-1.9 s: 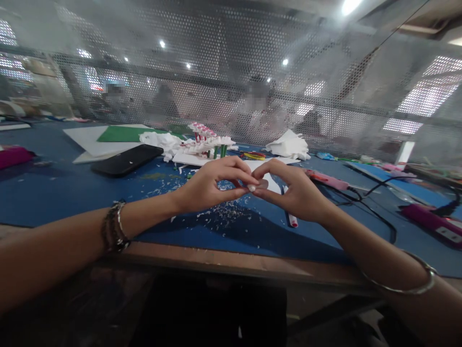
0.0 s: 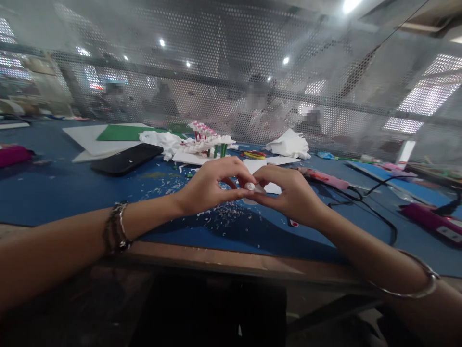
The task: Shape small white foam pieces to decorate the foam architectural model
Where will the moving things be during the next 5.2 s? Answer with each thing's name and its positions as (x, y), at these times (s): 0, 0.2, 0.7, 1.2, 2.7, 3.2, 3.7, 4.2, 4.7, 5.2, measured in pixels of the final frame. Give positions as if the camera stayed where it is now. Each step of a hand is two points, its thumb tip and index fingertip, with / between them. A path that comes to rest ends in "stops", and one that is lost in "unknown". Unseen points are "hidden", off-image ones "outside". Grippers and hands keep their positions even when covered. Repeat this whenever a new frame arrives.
small rolled white foam piece: (250, 187) (251, 190) (250, 192) (249, 192) (240, 186) (242, 187) (238, 186) (235, 189) (244, 188) (237, 193)
left hand: (254, 195)/(254, 187) (253, 195)/(255, 191) (254, 200)/(256, 195) (255, 209)/(257, 194) (252, 193)/(250, 189) (253, 198)/(252, 199) (243, 169)/(241, 177) (240, 165)/(241, 178) (252, 189)/(252, 200) (251, 190)/(235, 198)
right hand: (246, 195)/(252, 192) (247, 195)/(254, 195) (247, 196)/(254, 196) (245, 197)/(253, 196) (248, 188)/(247, 185) (249, 190)/(245, 187) (258, 182)/(254, 177) (254, 187)/(248, 183) (251, 193)/(245, 177) (249, 194)/(241, 190)

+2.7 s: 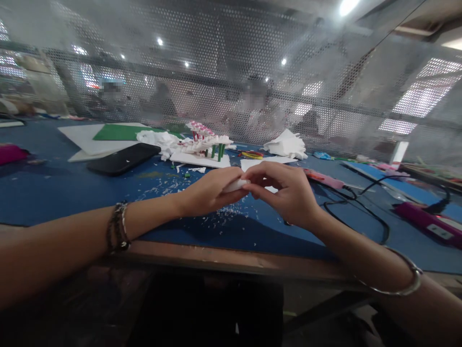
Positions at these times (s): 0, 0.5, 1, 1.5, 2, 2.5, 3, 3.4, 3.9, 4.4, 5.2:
small rolled white foam piece: (236, 185) (238, 186) (234, 185) (231, 189) (240, 188) (233, 192) (238, 189) (238, 187) (237, 191) (245, 183) (243, 179)
left hand: (248, 192)/(246, 189) (248, 197)/(248, 198) (239, 169)/(237, 176) (236, 165)/(238, 178) (248, 188)/(248, 199) (246, 189)/(231, 197) (247, 185)/(247, 196) (247, 183)/(242, 195) (251, 186)/(237, 198) (248, 179)/(242, 191) (243, 184)/(235, 193)
right hand: (244, 187)/(243, 184) (245, 190)/(241, 186) (253, 181)/(250, 176) (250, 186)/(244, 182) (247, 192)/(241, 177) (244, 193)/(237, 189) (246, 189)/(247, 180) (245, 188)/(242, 186) (246, 192)/(243, 189) (248, 186)/(247, 183) (245, 185)/(251, 181)

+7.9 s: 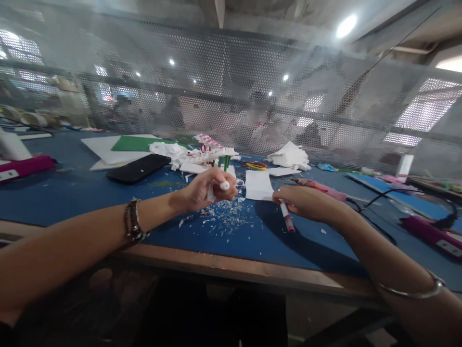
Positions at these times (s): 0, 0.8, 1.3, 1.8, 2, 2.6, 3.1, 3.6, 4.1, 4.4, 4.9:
small rolled white foam piece: (220, 187) (252, 198) (251, 197) (250, 198) (251, 197) (250, 195) (248, 192) (247, 190) (247, 189) (247, 189) (243, 189)
white marker with red tip: (286, 214) (319, 187) (313, 186) (314, 187) stops
small white sheet: (258, 185) (261, 195) stops
left hand: (228, 185)/(211, 188) (251, 199)/(257, 207) (252, 196)/(255, 207) (252, 196)/(254, 208) (253, 195)/(255, 206) (250, 194)/(254, 205) (252, 191)/(253, 202) (249, 189)/(248, 202) (249, 190)/(245, 201) (249, 190)/(246, 201) (248, 183)/(249, 193)
right hand: (287, 203)/(281, 208) (317, 168)/(301, 189) (308, 168)/(294, 187) (304, 170)/(290, 187) (306, 171)/(292, 189) (304, 174)/(289, 189) (306, 176)/(288, 188) (304, 176)/(287, 188) (300, 178)/(285, 188) (304, 177)/(285, 189) (301, 176)/(281, 186)

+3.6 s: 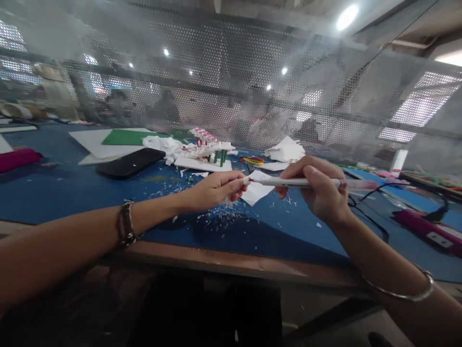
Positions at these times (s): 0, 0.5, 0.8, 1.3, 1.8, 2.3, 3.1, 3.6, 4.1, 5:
small rolled white foam piece: (242, 184) (242, 183) (242, 183) (238, 183) (236, 185) (235, 185) (232, 187) (232, 186) (232, 185) (227, 165)
white marker with red tip: (313, 183) (312, 184) (313, 184) (312, 183) (309, 182) (313, 181) (310, 185) (312, 185) (313, 185) (339, 165)
left hand: (244, 184)/(243, 196) (244, 184)/(240, 196) (244, 184)/(241, 195) (243, 177)/(244, 187) (243, 178)/(243, 189) (243, 178)/(241, 189) (244, 180)/(237, 193) (244, 179)/(240, 191) (244, 181)/(240, 190) (229, 161)/(230, 169)
right hand: (301, 169)/(283, 181) (297, 171)/(281, 182) (301, 170)/(281, 182) (297, 169)/(276, 179) (298, 168)/(276, 177) (301, 169)/(277, 177) (297, 171)/(274, 181) (299, 169)/(276, 181) (300, 171)/(276, 181) (321, 150)/(304, 154)

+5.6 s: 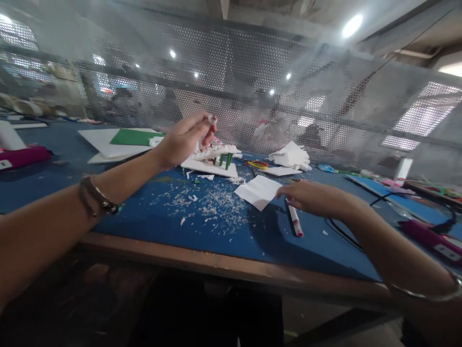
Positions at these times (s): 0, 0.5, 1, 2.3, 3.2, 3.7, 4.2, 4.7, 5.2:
small rolled white foam piece: (209, 123) (207, 165) (224, 191) (230, 192) (236, 187) (237, 189) (232, 178) (234, 187) (236, 192)
white marker with red tip: (295, 218) (296, 224) (300, 233) (300, 233) (300, 233) (300, 233) (300, 233) (294, 216) (315, 186)
thin white foam strip: hidden hidden (238, 170) (233, 192) (242, 192) (242, 193) hidden hidden hidden
left hand: (211, 125)/(215, 135) (214, 159)/(218, 162) (235, 183)/(231, 201) (241, 190)/(233, 199) (240, 188)/(230, 198) (237, 190)/(229, 199) (232, 178)/(230, 190) (236, 189)/(242, 194) (237, 195)/(239, 193)

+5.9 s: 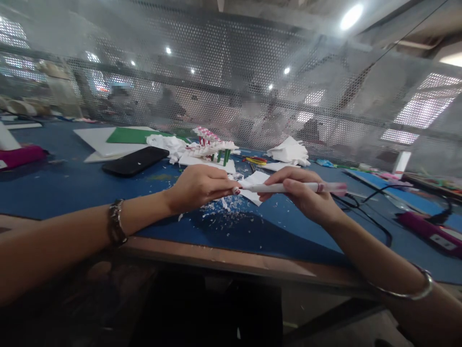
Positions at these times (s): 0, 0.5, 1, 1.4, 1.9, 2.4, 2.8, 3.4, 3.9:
small rolled white foam piece: (235, 191) (235, 189) (237, 185) (238, 188) (231, 197) (231, 200) (228, 198) (233, 192) (233, 191)
left hand: (237, 192)/(240, 188) (236, 192)/(239, 188) (236, 190)/(239, 188) (235, 190)/(237, 190) (230, 186)/(231, 199) (229, 191)/(230, 203) (232, 190)/(225, 201) (227, 193)/(228, 199) (228, 192)/(231, 198)
right hand: (281, 180)/(268, 184) (280, 181)/(265, 185) (280, 184)/(263, 188) (281, 181)/(263, 186) (280, 182)/(263, 187) (281, 187)/(260, 194) (280, 186)/(260, 193) (278, 190)/(259, 197) (277, 190)/(260, 197)

